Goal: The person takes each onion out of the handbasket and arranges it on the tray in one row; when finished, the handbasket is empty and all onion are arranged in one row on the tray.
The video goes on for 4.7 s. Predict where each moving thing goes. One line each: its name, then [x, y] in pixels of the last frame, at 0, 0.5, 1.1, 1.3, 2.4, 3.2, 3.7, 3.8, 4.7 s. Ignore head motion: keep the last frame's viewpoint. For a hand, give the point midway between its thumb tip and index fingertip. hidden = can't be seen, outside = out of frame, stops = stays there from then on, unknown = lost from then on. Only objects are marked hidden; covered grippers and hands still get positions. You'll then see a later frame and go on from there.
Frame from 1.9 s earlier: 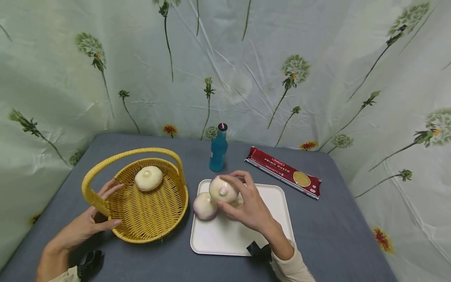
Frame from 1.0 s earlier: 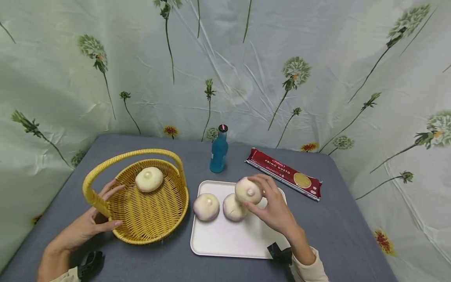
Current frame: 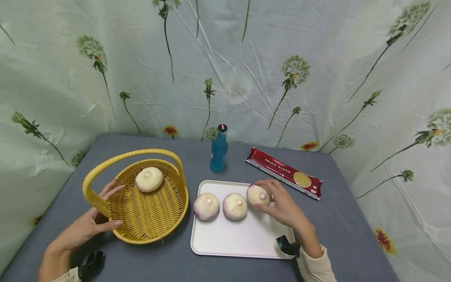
purple-tinged white onion: [259, 196] [261, 202] [261, 204] [261, 205] [259, 208] stops
right hand: [253, 197] [254, 203] [255, 204] [255, 205] [255, 204] [244, 199] [226, 201] [221, 201] [185, 207]

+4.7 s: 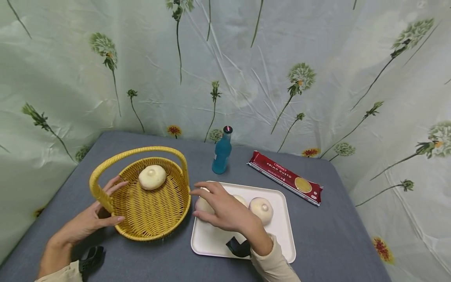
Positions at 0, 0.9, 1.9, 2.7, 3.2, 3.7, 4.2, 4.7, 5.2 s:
cream-white onion: [152, 177] [152, 177] [150, 179] [148, 186] [150, 190] [155, 194] [160, 198] [177, 202] [203, 201]
right hand: [189, 205] [154, 195] [143, 184] [138, 190] [142, 195] [147, 197] [153, 200] [170, 205] [198, 205]

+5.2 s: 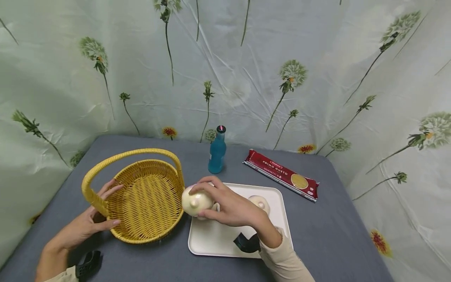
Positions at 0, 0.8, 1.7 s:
cream-white onion: [197, 201] [239, 192] [281, 202]
right hand: [192, 206] [235, 194] [279, 201]

